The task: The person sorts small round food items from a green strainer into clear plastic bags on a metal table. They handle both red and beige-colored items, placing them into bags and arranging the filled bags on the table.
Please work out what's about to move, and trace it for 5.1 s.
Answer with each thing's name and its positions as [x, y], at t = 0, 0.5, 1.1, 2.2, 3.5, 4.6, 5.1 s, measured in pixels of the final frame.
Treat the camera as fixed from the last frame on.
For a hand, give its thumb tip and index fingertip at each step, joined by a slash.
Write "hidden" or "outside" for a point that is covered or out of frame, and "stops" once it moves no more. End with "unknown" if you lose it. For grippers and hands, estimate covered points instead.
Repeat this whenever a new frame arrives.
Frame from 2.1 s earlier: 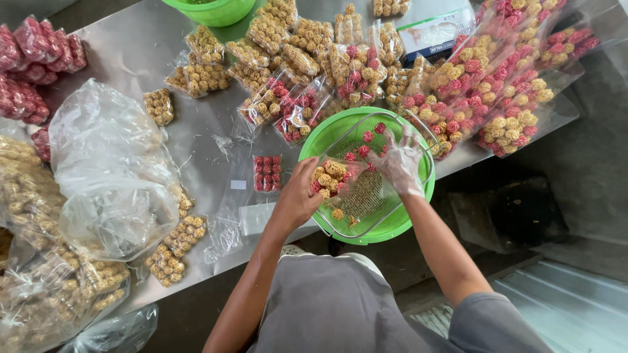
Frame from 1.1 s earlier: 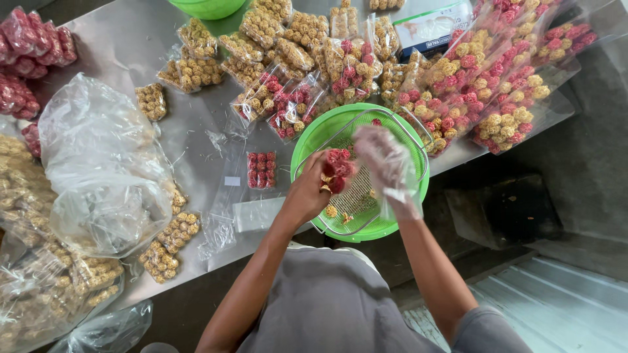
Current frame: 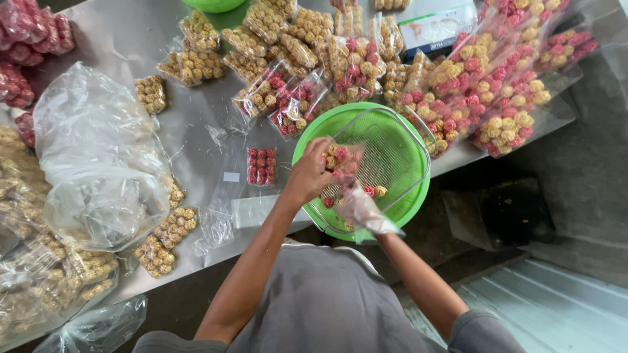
left hand: [326, 176]/[328, 140] [348, 186]/[339, 138] [329, 171]/[326, 131] [327, 172]/[333, 137] [330, 180]/[335, 137] [326, 173]/[328, 134] [332, 166]/[336, 132]
right hand: [332, 203]/[333, 188] [340, 153]/[344, 144] [378, 220]/[387, 218] [392, 196]/[392, 192] [346, 217]/[343, 199] [316, 193]/[315, 180] [314, 201]/[311, 190]

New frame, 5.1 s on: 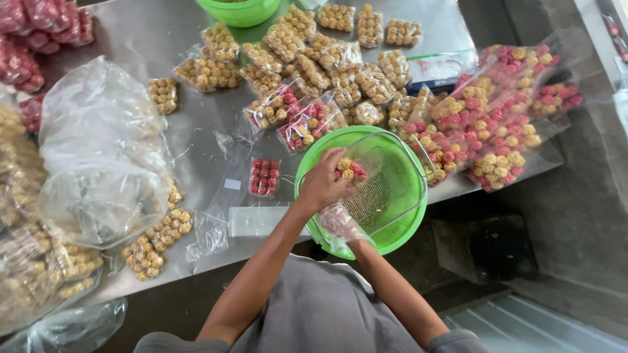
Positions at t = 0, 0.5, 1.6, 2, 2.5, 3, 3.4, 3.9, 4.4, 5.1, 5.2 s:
clear bag of red and beige balls: [351, 171] [357, 176] [398, 23] [376, 32] stops
small packet of red balls: [264, 177] [264, 177] [264, 177] [278, 169] [279, 170] [260, 140] [302, 159] [337, 189] [337, 185] hidden hidden
small packet of beige balls: hidden hidden [371, 89] [371, 89] [361, 88] [340, 62] [338, 189] [350, 225] [360, 209] [356, 201] [360, 197]
left hand: [340, 181]/[346, 149] [339, 189]/[355, 160] [267, 197]/[266, 189] [273, 186]/[270, 183] [284, 183]/[266, 183] [256, 141]/[249, 133] [314, 140]/[315, 151] [342, 196]/[342, 204] [350, 192]/[334, 187] [342, 180]/[343, 195] [344, 184]/[337, 206]
right hand: [318, 215]/[316, 204] [361, 190]/[364, 176] [389, 55]/[394, 60] [360, 70]/[364, 69] [315, 80]/[325, 71] [326, 53]/[326, 30] [308, 152]/[312, 135] [350, 188]/[355, 189] [351, 194]/[349, 194] [347, 191]/[352, 199] [355, 196]/[356, 186]

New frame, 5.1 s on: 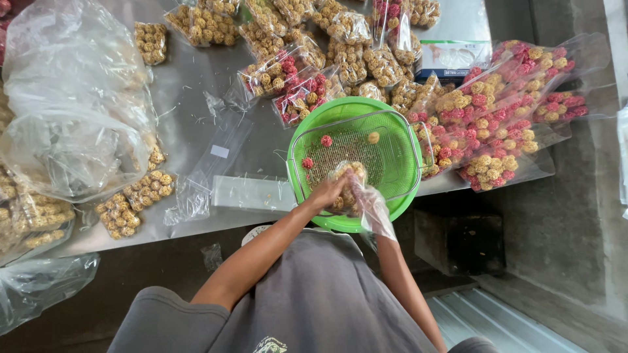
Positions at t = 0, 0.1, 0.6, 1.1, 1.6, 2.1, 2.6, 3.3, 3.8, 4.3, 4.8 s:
small packet of beige balls: [346, 190] [350, 186] [351, 176] [356, 175] [369, 182] [364, 191] [368, 203] [242, 212] [130, 209] hidden hidden
clear bag of mostly red and some beige balls: [303, 97] [303, 97] [303, 97] [303, 97] [303, 97] [303, 97] [303, 97] [303, 97] [303, 97] [303, 97] [297, 111]
large translucent plastic bag: [76, 101] [76, 101] [76, 101] [76, 101] [76, 101] [76, 101] [76, 101] [76, 101] [60, 131] [67, 123] [89, 115]
left hand: [349, 173]/[344, 187] [350, 178]/[336, 199] [352, 173]/[353, 179] [352, 182]/[349, 181] [353, 196]/[344, 191] [355, 202]/[361, 192] [360, 209]/[370, 198] [209, 224]/[215, 208] [105, 206]/[96, 200] [76, 157]/[73, 153] [98, 221]/[87, 222]
right hand: [354, 185]/[355, 194] [360, 191]/[362, 181] [366, 175]/[365, 183] [364, 184]/[365, 183] [370, 189]/[366, 186] [364, 191]/[360, 193] [374, 189]/[373, 186] [284, 182]/[287, 178] [115, 184]/[122, 184] [261, 103]/[246, 97] [300, 86]/[303, 82]

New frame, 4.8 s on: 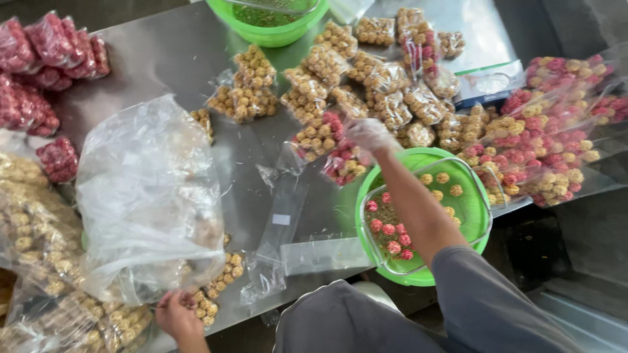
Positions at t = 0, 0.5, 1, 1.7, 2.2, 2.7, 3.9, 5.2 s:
clear bag of mostly beige and some red balls: [319, 135] [381, 93] [536, 40] [551, 66] stops
clear bag of mostly red and some beige balls: [346, 160] [428, 105] [495, 40] [505, 59] stops
small packet of beige balls: hidden [382, 145] [382, 145] [369, 143] [406, 145] [410, 181] [419, 268] hidden
left hand: [180, 291]/[171, 293] [286, 256]/[281, 250] [298, 240]/[295, 237] [306, 161]/[303, 160] [299, 162]/[295, 159] [414, 195]/[402, 180] [420, 261]/[416, 260] [21, 132]/outside
right hand: [348, 137]/[349, 131] [442, 65]/[440, 70] [525, 22]/[525, 26] [375, 150]/[366, 138] [401, 126]/[407, 123] [439, 191]/[450, 169] [468, 239]/[462, 238] [115, 90]/[102, 76]

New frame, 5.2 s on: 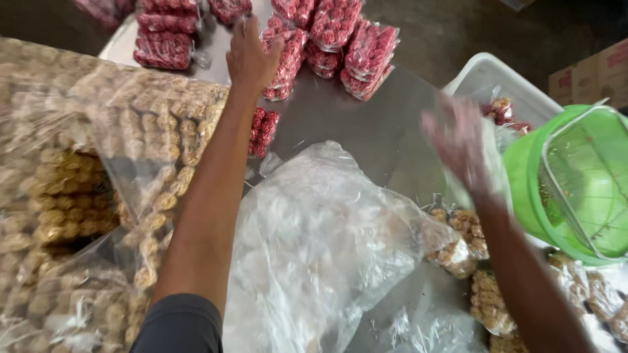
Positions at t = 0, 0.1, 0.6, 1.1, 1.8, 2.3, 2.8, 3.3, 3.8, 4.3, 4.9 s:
stack of red ball packets: [282, 54] [282, 54] [301, 61] [360, 133] outside outside outside stops
stack of red ball packets: [370, 57] [370, 57] [374, 78] [406, 144] outside outside outside stops
left hand: [276, 44]/[249, 23] [275, 27]/[253, 17] [311, 61]/[294, 48] [372, 140]/[357, 98] outside outside outside outside outside outside outside
right hand: [428, 130]/[439, 112] [411, 67]/[406, 54] [376, 77]/[388, 43] [415, 137]/[407, 130] outside outside outside outside outside outside outside

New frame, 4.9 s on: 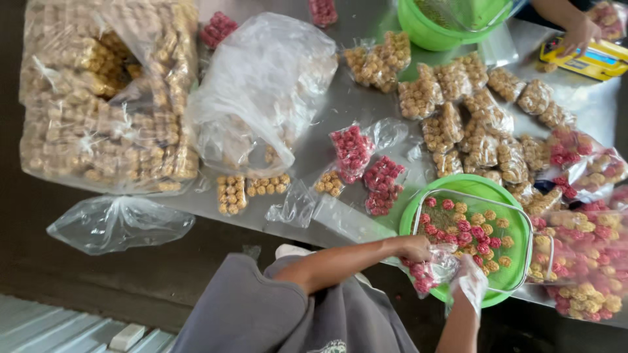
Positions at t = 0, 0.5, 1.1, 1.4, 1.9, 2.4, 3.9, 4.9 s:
small packet of red balls: [428, 269] [255, 152] hidden hidden hidden hidden hidden hidden
flat empty clear bag: hidden hidden [382, 189] [382, 189] [382, 189] [382, 189] [420, 182] [418, 209]
left hand: [428, 253]/[424, 254] [244, 144]/[248, 146] [351, 203]/[357, 182] [341, 191]/[343, 171] [333, 175]/[331, 174] [333, 179]/[323, 174] [409, 188]/[419, 180] [442, 185]/[442, 186]
right hand: [459, 252]/[455, 252] [447, 259]/[442, 261] [415, 275]/[409, 276] [404, 294]/[400, 296] [402, 260]/[399, 260] [382, 208]/[378, 213] [448, 205]/[442, 197] [450, 203]/[449, 201]

